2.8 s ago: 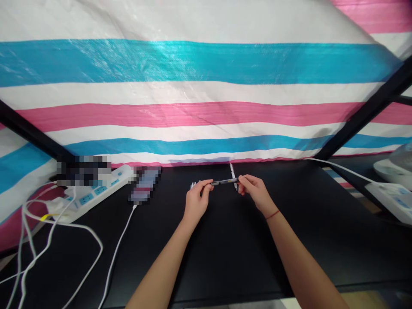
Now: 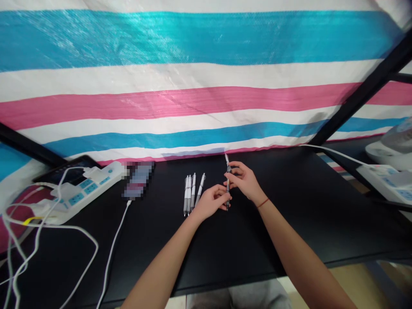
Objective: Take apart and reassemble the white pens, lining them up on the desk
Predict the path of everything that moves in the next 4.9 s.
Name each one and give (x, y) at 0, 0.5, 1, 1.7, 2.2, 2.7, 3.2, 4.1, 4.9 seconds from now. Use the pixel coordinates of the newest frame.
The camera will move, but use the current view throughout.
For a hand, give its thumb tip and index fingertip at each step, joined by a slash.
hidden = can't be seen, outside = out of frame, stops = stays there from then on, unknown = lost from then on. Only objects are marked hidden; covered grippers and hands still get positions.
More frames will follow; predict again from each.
dark gray translucent pen: (228, 187) (228, 188) (228, 188) (228, 188) (205, 169) (235, 162) (233, 166) stops
white pen with gray grip: (200, 190) (200, 190) (200, 190) (200, 190) (200, 190) (200, 190) (200, 190) (201, 185) (212, 181)
left hand: (232, 195)/(230, 194) (232, 195)/(230, 194) (233, 195)/(231, 195) (232, 195)/(230, 194) (214, 180)/(209, 180) (206, 178)/(207, 182) (198, 182)/(200, 182) (203, 186)/(201, 189) (204, 187)/(203, 192)
right hand: (227, 175)/(229, 166) (227, 175)/(228, 166) (227, 176)/(229, 167) (227, 175)/(229, 167) (216, 188)/(215, 184) (238, 172)/(240, 177) (235, 175)/(238, 179) (233, 172)/(232, 174) (229, 173)/(225, 174)

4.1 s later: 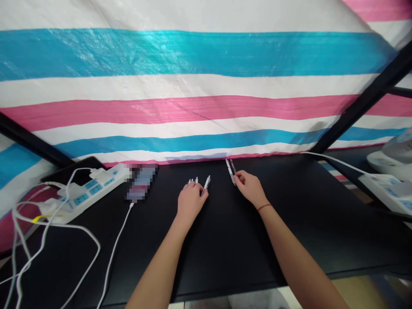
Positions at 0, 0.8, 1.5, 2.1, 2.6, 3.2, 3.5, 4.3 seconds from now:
white pen with gray grip: (205, 188) (216, 184) (220, 177) (222, 176) (223, 176) (221, 177) (222, 178) (230, 169)
left hand: (205, 190)/(203, 193) (206, 191)/(205, 197) (207, 181)/(206, 177) (206, 180)/(207, 177) (206, 180)/(207, 177) (206, 180)/(207, 177) (206, 180)/(207, 177) (198, 177)/(198, 173)
right hand: (235, 177)/(234, 179) (231, 178)/(228, 178) (241, 168)/(237, 173) (238, 172)/(237, 174) (239, 171)/(239, 172) (238, 172)/(238, 175) (238, 172)/(239, 176) (249, 168)/(249, 165)

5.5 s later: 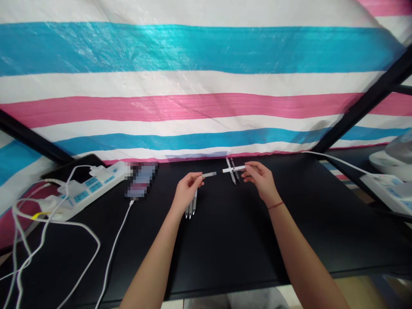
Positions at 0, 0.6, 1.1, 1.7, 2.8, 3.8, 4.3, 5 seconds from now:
white pen with gray grip: (227, 171) (222, 174) (221, 174) (220, 172) (222, 174) (235, 179) (229, 184) (229, 188)
left hand: (203, 177)/(203, 174) (204, 177)/(204, 176) (204, 177)/(204, 175) (203, 177)/(203, 175) (205, 178)/(206, 176) (227, 192)/(227, 186) (229, 197)/(230, 189) (230, 198)/(230, 191)
right hand: (246, 167)/(245, 165) (242, 170)/(239, 167) (242, 168)/(241, 175) (242, 169)/(240, 167) (243, 169)/(241, 168) (239, 172)/(242, 161) (230, 179)/(232, 165) (229, 178)/(230, 166)

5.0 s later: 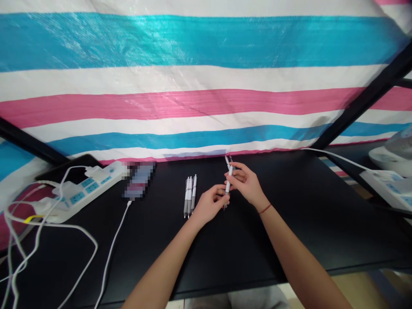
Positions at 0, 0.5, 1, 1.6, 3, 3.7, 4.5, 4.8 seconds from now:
white pen with gray grip: (228, 186) (227, 187) (228, 186) (228, 186) (228, 189) (204, 174) (237, 170) (236, 170)
left hand: (229, 197)/(228, 190) (230, 198)/(229, 190) (231, 197)/(229, 190) (231, 197)/(229, 190) (232, 198)/(230, 191) (216, 183)/(209, 182) (202, 181)/(201, 174) (196, 180)/(198, 178)
right hand: (228, 177)/(229, 165) (228, 177)/(229, 165) (228, 177)/(229, 164) (228, 177)/(228, 164) (228, 178)/(227, 167) (217, 194)/(216, 191) (242, 176)/(242, 180) (240, 175)/(241, 179)

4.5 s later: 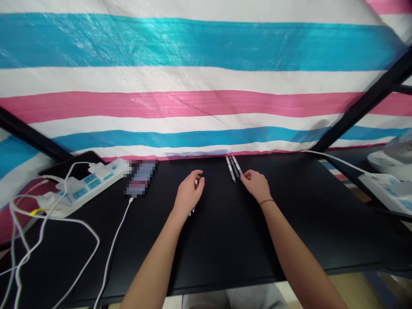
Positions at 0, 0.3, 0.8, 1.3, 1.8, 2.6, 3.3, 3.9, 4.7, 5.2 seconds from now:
white pen with gray grip: (195, 192) (195, 192) (196, 193) (205, 185) (218, 181) (217, 178) (219, 179) (215, 184) (221, 173) (221, 173)
left hand: (203, 179)/(203, 173) (198, 178)/(200, 177) (200, 186)/(194, 185) (206, 187)/(203, 188) (212, 185)/(213, 184) (210, 183)/(211, 180) (211, 183)/(213, 184) (207, 185)/(204, 191) (206, 177)/(206, 174) (207, 177)/(206, 174)
right hand: (242, 176)/(243, 180) (241, 175)/(242, 179) (243, 173)/(242, 177) (232, 175)/(231, 178) (233, 172)/(231, 177) (230, 172)/(231, 183) (233, 176)/(232, 181) (228, 179)/(231, 188) (234, 173)/(233, 170) (237, 168)/(238, 168)

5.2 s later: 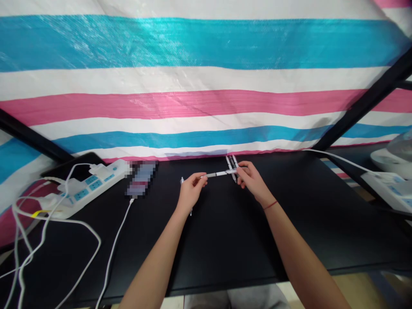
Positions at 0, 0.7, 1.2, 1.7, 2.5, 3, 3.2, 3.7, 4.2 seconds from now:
white pen with gray grip: (221, 173) (222, 173) (221, 173) (222, 175) (230, 169) (232, 166) (230, 168) (221, 172) (221, 173)
right hand: (237, 168)/(239, 168) (239, 168)/(239, 168) (239, 166)/(237, 174) (237, 171)/(239, 175) (246, 166)/(246, 165) (250, 164)/(249, 162) (247, 165)/(247, 163) (240, 170)/(237, 166) (241, 169)/(240, 171)

